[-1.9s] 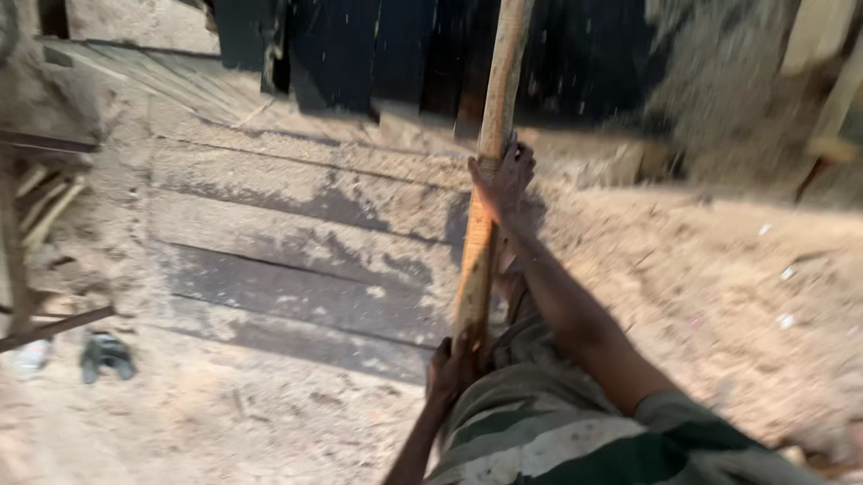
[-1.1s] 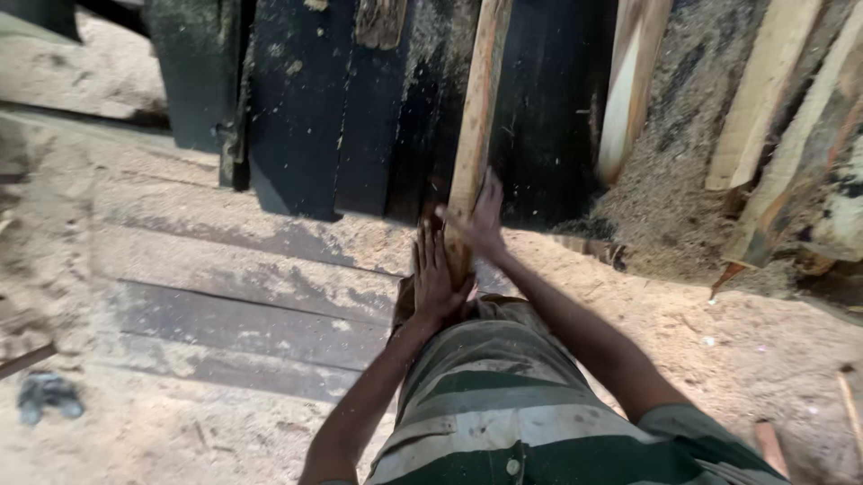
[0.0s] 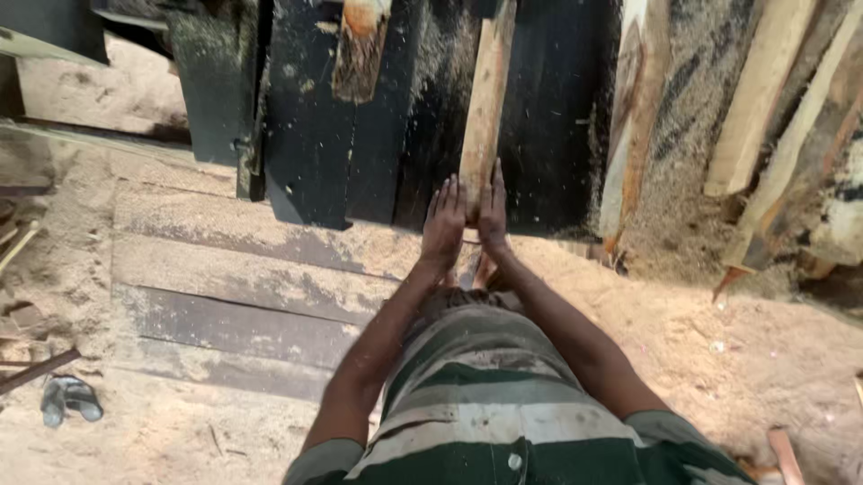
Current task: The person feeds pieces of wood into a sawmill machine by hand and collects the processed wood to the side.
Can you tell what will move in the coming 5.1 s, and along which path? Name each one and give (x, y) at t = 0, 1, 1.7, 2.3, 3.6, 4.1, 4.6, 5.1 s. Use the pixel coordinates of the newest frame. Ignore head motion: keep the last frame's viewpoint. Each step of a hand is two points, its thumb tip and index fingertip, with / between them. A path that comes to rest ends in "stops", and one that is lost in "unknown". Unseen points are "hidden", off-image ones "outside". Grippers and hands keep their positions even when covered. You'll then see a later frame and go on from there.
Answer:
tapered pale plank with reddish streak: (635, 108) (554, 160) (419, 261) (454, 136) (474, 81) (451, 73) hidden hidden
pale plank with brown edge: hidden hidden hidden (625, 141) (625, 141) (556, 139) (464, 217) (445, 194)
left hand: (461, 213)/(461, 174) (515, 267)/(509, 261) (421, 397)/(425, 392) (440, 245)/(443, 259) (467, 153)/(448, 118) (497, 212)/(472, 194) (417, 369)/(426, 365) (422, 366)/(423, 356)
right hand: (490, 179)/(498, 156) (541, 193)/(592, 177) (407, 304)/(441, 264) (443, 116)/(483, 97) (483, 130)/(522, 98) (506, 213)/(530, 203) (436, 277)/(451, 264) (418, 262)/(452, 233)

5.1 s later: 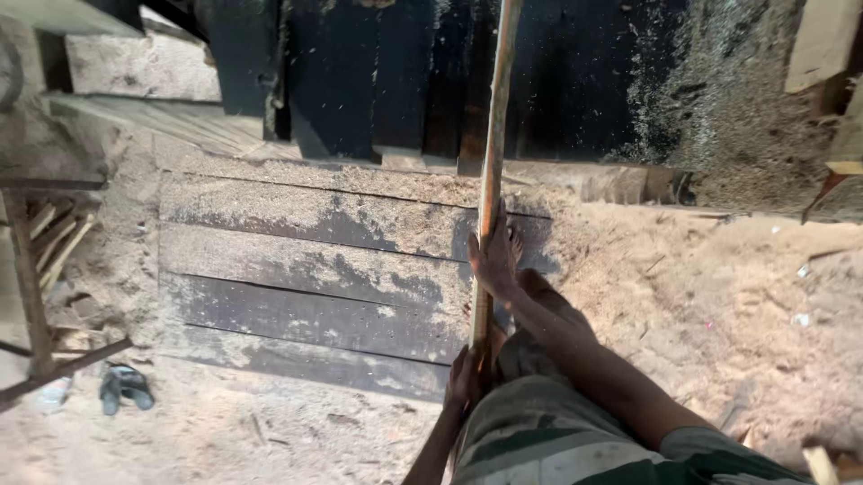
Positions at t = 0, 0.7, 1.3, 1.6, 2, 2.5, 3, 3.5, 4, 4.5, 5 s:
pale plank with brown edge: (494, 155) (507, 22) (521, 10) (531, 15) outside outside hidden hidden hidden hidden hidden
light yellow narrow plank: (823, 40) (823, 40) (823, 40) (823, 40) (823, 40) outside (618, 213) (465, 125) (494, 57) (509, 28) outside
left hand: (473, 345)/(472, 335) (508, 166)/(477, 124) (527, 93)/(507, 46) (508, 140)/(515, 110) (533, 40)/(534, 11) (595, 144)/(582, 130) (488, 305)/(488, 297) (460, 289)/(460, 301) (477, 180)/(476, 205) (508, 205)/(485, 172) (501, 94)/(492, 65)
right hand: (466, 231)/(502, 198) (478, 74)/(514, 55) (524, 69)/(533, 47) (523, 104)/(535, 82) (620, 3)/outside (678, 60)/(711, 40) (550, 241)/(565, 231) (447, 185)/(481, 159) (475, 57)/(514, 33) (482, 127)/(514, 93) (501, 25)/(523, 6)

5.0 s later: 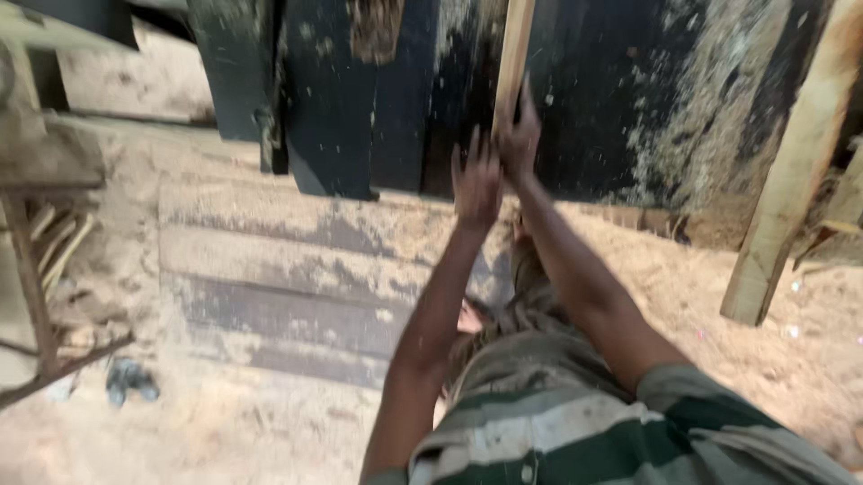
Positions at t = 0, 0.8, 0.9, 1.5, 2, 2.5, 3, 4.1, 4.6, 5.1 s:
light yellow narrow plank: (514, 61) (490, 54) (491, 54) hidden hidden hidden hidden hidden hidden hidden
long pale plank with orange edge: (798, 155) (749, 172) (740, 176) (523, 209) (478, 281) (448, 263) (466, 181) (474, 99) (465, 73) hidden
thin golden wood slab: hidden hidden hidden hidden hidden (755, 121) (755, 121) (755, 121) (717, 132) (543, 258)
left hand: (503, 174)/(494, 145) (466, 110)/(450, 95) (497, 154)/(485, 136) (459, 336)/(454, 328) outside (438, 438)/(436, 444) (466, 365)/(434, 343) (504, 168)/(457, 130) (506, 163)/(462, 135) (489, 391)/(485, 382)
right hand: (503, 109)/(525, 86) (688, 304)/(728, 292) (695, 314)/(723, 306) (479, 342)/(482, 317) (455, 314)/(474, 291) (431, 239)/(461, 219) (446, 146)/(481, 128) (723, 143)/(786, 122) (711, 137)/(746, 121) (524, 300)/(518, 285)

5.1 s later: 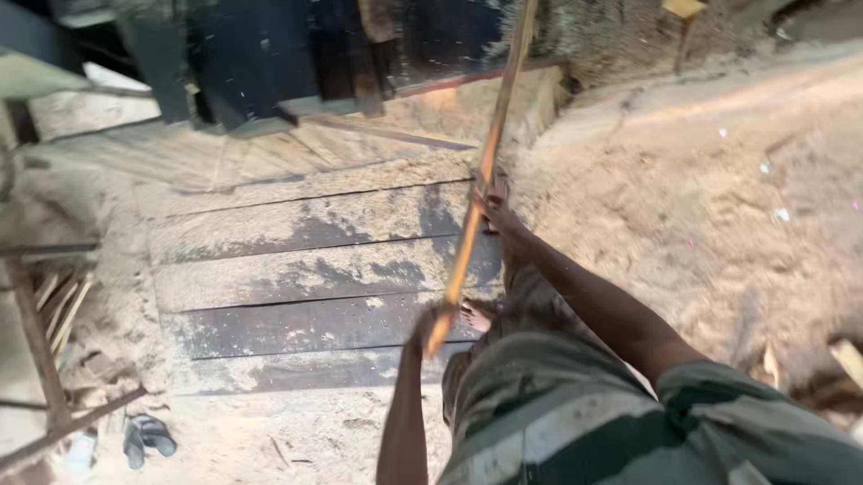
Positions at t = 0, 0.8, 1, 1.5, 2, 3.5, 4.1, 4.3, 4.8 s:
thin golden wood slab: (488, 162) (392, 160) (401, 110) (398, 53) (376, 14) outside hidden hidden hidden
wide slab with grey bark: hidden hidden hidden hidden hidden (516, 20) (397, 160) (355, 157) (353, 97)
left hand: (461, 304)/(459, 301) (417, 296)/(423, 297) (422, 242)/(428, 243) (408, 154)/(415, 160) (409, 179)/(385, 153) (472, 151)/(457, 142) (414, 322)/(411, 315) (393, 318)/(399, 317) (385, 255)/(386, 260)
right hand: (475, 202)/(471, 195) (391, 180)/(398, 169) (392, 112)/(405, 102) (384, 15)/(405, 11) (377, 111)/(400, 86) (485, 120)/(549, 93) (430, 271)/(456, 234) (397, 254)/(419, 215) (399, 201)/(419, 174)

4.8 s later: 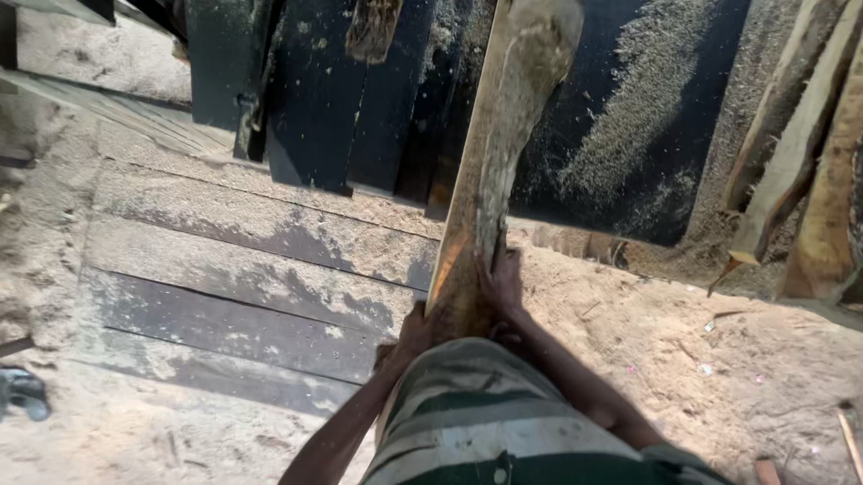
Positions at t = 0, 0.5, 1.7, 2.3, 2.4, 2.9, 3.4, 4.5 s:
wide slab with grey bark: (495, 155) (532, 71) (524, 49) outside outside hidden hidden hidden
curved orange slab with dark bark: (833, 202) (833, 202) (833, 202) (833, 202) (834, 178) (555, 215) (443, 232) (469, 185)
left hand: (441, 309)/(432, 311) (506, 165)/(488, 133) (475, 94)/(496, 89) (538, 285)/(534, 280) (568, 284)/(564, 280) (457, 361)/(451, 354) (416, 399)/(411, 393) (422, 372)/(412, 367)
right hand: (479, 261)/(502, 240) (524, 138)/(540, 117) (554, 37)/(571, 24) (805, 235)/outside (786, 236)/outside (524, 264)/(537, 260) (412, 260)/(467, 231) (425, 242)/(475, 212)

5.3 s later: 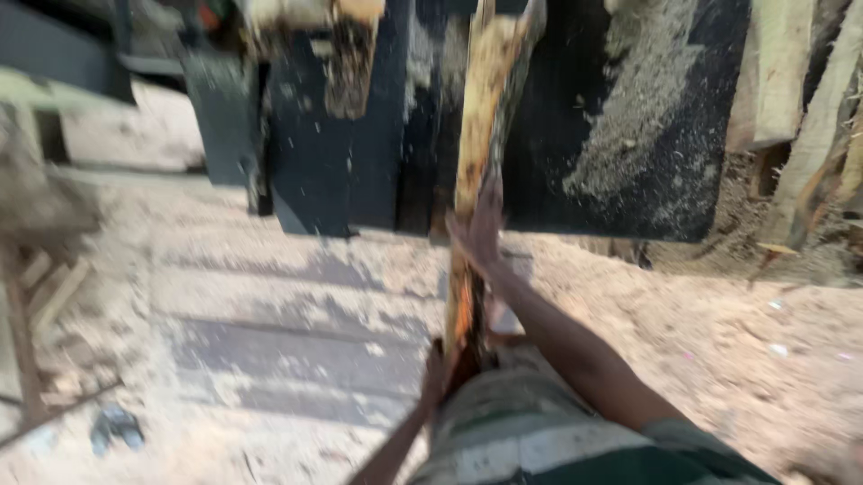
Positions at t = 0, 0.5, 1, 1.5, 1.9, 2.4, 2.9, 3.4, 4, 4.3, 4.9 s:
curved orange slab with dark bark: (483, 155) (489, 135) (481, 116) (470, 17) hidden hidden hidden hidden hidden hidden hidden
broad pale slab with rough bark: hidden (690, 116) (690, 116) (629, 107) (498, 204) (460, 220) (483, 116) (495, 94) (499, 78) (468, 38) hidden
long yellow bark-edged plank: hidden hidden hidden hidden hidden (614, 123) (614, 123) (614, 123) (614, 123) (682, 159) (519, 238)
left hand: (466, 341)/(453, 331) (507, 264)/(460, 212) (498, 160)/(450, 109) (548, 235)/(526, 211) (470, 352)/(474, 342) (442, 349)/(439, 333) (479, 223)/(456, 193) (486, 161)/(465, 123) (475, 142)/(453, 120) (502, 212)/(501, 197) (486, 402)/(472, 383)
right hand: (444, 213)/(495, 177) (464, 215)/(509, 174) (571, 146)/(619, 112) (601, 156)/(652, 122) (479, 306)/(507, 267) (448, 299)/(473, 263) (492, 207)/(505, 179) (513, 118)/(527, 103) (675, 135)/(728, 102) (649, 259)/(683, 240) (494, 307)/(518, 306)

